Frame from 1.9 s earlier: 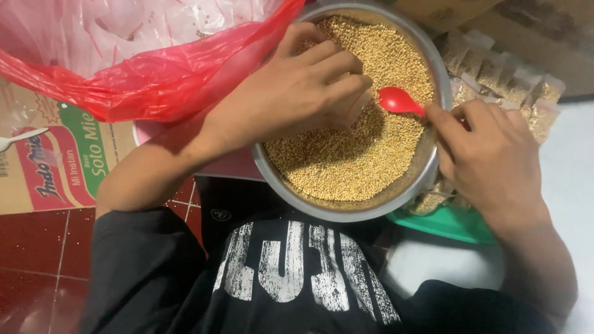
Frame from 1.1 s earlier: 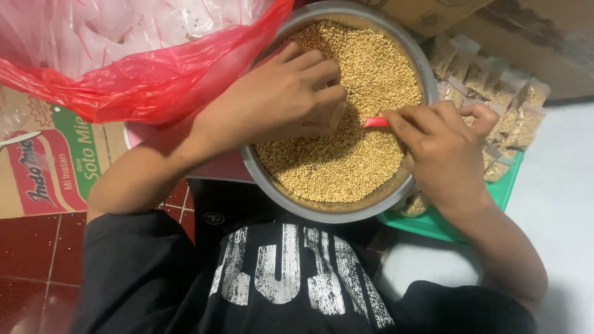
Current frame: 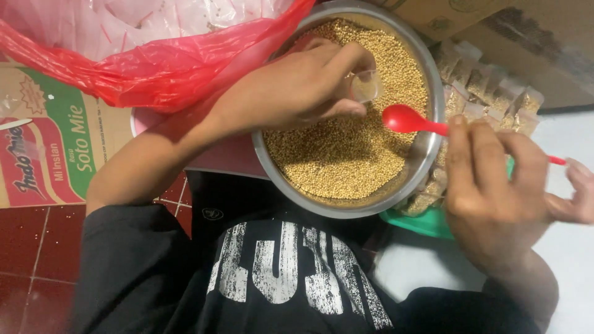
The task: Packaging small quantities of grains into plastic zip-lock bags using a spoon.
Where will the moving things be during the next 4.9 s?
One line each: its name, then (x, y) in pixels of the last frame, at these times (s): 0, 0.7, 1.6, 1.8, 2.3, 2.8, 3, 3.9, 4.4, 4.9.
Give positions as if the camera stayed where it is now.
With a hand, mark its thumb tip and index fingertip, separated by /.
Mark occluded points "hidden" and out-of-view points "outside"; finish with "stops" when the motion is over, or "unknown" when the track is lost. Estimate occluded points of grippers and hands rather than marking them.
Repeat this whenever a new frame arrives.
red plastic spoon: (440, 129) (383, 142) (418, 119) (444, 130) (352, 138) (440, 127) (441, 111) (373, 149) (447, 131) (426, 100)
small clear zip-lock bag: (364, 87) (371, 84) (356, 114) (373, 114) (368, 77) (362, 108) (359, 118) (369, 92) (363, 113) (360, 105)
left hand: (361, 109)/(361, 70) (363, 81)/(387, 74) (361, 129)/(356, 116) (360, 126)/(381, 103) (361, 92)/(383, 63) (364, 118)/(358, 104) (359, 130)/(354, 115) (360, 88)/(379, 91) (362, 116)/(366, 116) (362, 115)/(357, 118)
right hand: (460, 113)/(458, 113) (394, 144)/(386, 135) (455, 115)/(437, 99) (491, 126)/(476, 130) (363, 138)/(356, 134) (469, 131)/(452, 119) (481, 127)/(456, 101) (388, 145)/(379, 140) (491, 136)/(467, 120) (464, 90)/(447, 85)

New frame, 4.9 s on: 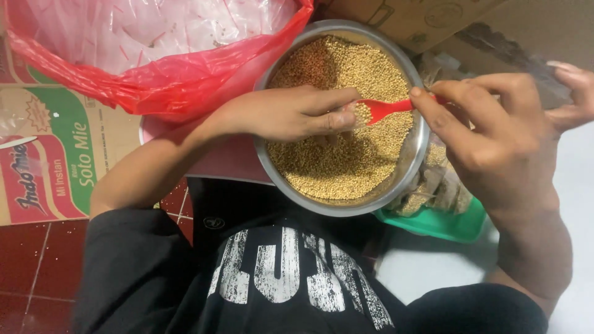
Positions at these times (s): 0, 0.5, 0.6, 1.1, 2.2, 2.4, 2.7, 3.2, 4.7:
red plastic spoon: (405, 106) (413, 104) (427, 105) (361, 156) (361, 142) stops
small clear zip-lock bag: (347, 113) (343, 116) (342, 115) (344, 107) (348, 110) (348, 116) (346, 124) (351, 140) (430, 213)
left hand: (349, 121)/(345, 125) (345, 137)/(360, 106) (344, 136)/(360, 113) (345, 127)/(361, 93) (351, 142)/(369, 88) (351, 122)/(352, 104) (346, 115)/(347, 108) (344, 131)/(344, 122) (305, 216)/(298, 153)
right hand: (438, 96)/(423, 92) (421, 118)/(427, 96) (452, 116)/(443, 98) (381, 159)/(367, 149) (371, 115)/(373, 115) (364, 118)/(367, 120) (357, 121)/(359, 126) (365, 140)/(368, 142) (443, 216)/(448, 203)

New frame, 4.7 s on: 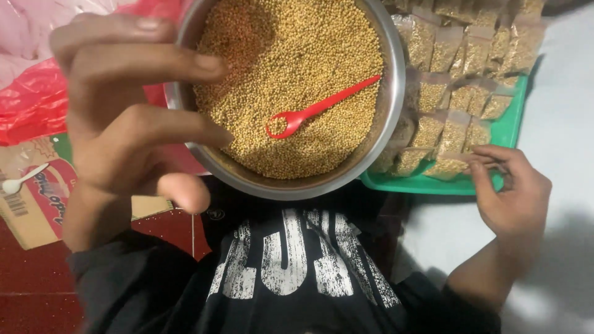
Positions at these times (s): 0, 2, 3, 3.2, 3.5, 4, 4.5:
small clear zip-lock bag: hidden hidden (330, 69) (326, 69) (314, 64) (317, 75) (301, 72)
left hand: (217, 219)/(220, 133) (156, 10)/outside (337, 105)/(326, 13) (341, 103)/(319, 17) (328, 81)/(311, 27) (325, 88)/(307, 42) (313, 88)/(310, 48)
right hand: (471, 168)/(477, 150) (458, 184)/(477, 189) (352, 68)/(362, 68) (334, 74)/(364, 82) (355, 48)/(363, 61) (357, 82)/(328, 75) (376, 82)/(361, 78)

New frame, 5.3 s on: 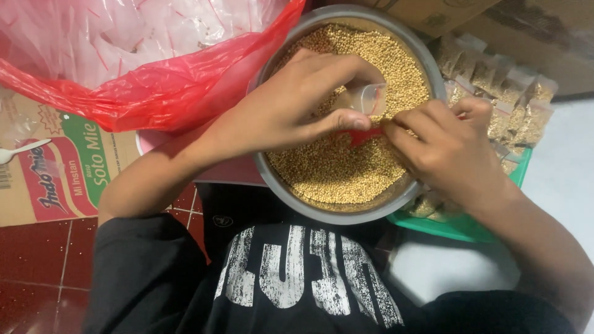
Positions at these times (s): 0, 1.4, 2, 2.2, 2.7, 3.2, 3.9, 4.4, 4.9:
red plastic spoon: (377, 132) (401, 114) (441, 104) (403, 119) (390, 143) (424, 111) (381, 146) (367, 143) (367, 143)
small clear zip-lock bag: (362, 100) hidden (349, 100) (360, 88) (357, 97) (349, 120) (362, 99) (361, 119) (348, 133)
left hand: (367, 127)/(375, 84) (340, 127)/(336, 113) (346, 119)/(356, 96) (354, 113)/(375, 77) (352, 115)/(367, 97) (348, 137)/(348, 120) (350, 112)/(376, 98) (349, 131)/(376, 117) (346, 137)/(371, 126)
right hand: (383, 130)/(381, 118) (423, 109)/(410, 102) (481, 91)/(465, 92) (417, 108)/(414, 115) (409, 143)/(402, 141) (458, 110)/(448, 101) (395, 151)/(388, 145) (387, 138)/(381, 122) (368, 141)/(361, 125)

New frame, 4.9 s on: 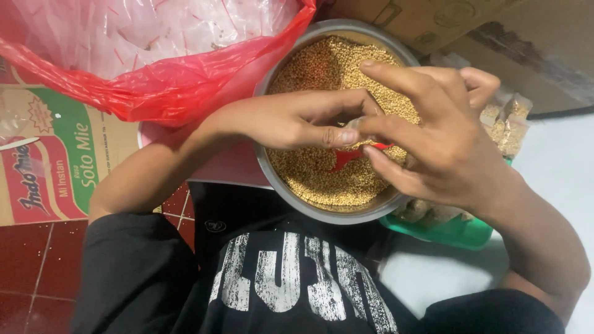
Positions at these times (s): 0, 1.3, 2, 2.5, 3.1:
small clear zip-lock bag: (353, 135) (357, 129) (353, 131) (357, 114) (470, 162)
left hand: (353, 138)/(375, 129) (357, 126)/(346, 115) (349, 122)/(349, 114) (346, 107)/(334, 100) (357, 128)/(354, 103)
right hand: (371, 144)/(365, 128) (362, 137)/(366, 116) (365, 137)/(370, 130) (380, 140)/(386, 115) (469, 176)/(487, 157)

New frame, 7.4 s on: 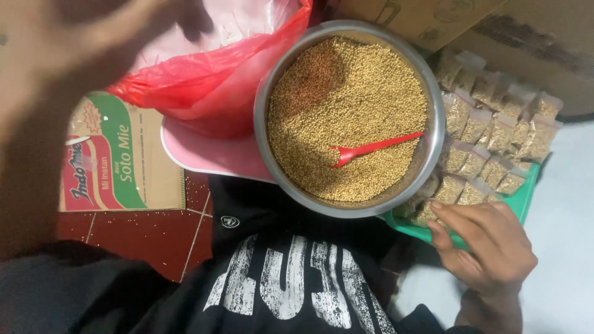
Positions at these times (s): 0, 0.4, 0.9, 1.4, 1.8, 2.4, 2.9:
red plastic spoon: (376, 146) (376, 146) (376, 146) (376, 146) (376, 146) (370, 144) (386, 119)
small clear zip-lock bag: hidden (400, 108) (414, 77) (382, 107) (372, 109) (368, 99) (362, 82)
left hand: (224, 21)/(225, 34) (369, 121)/(363, 109) (387, 82)/(381, 76) (382, 119)/(392, 59) (385, 106)/(384, 71) (368, 127)/(394, 92) (363, 119)/(387, 76)
right hand: (432, 215)/(438, 206) (428, 133)/(421, 124) (460, 91)/(440, 91) (405, 109)/(398, 117) (394, 102)/(386, 114) (380, 150)/(375, 137) (399, 119)/(401, 119)

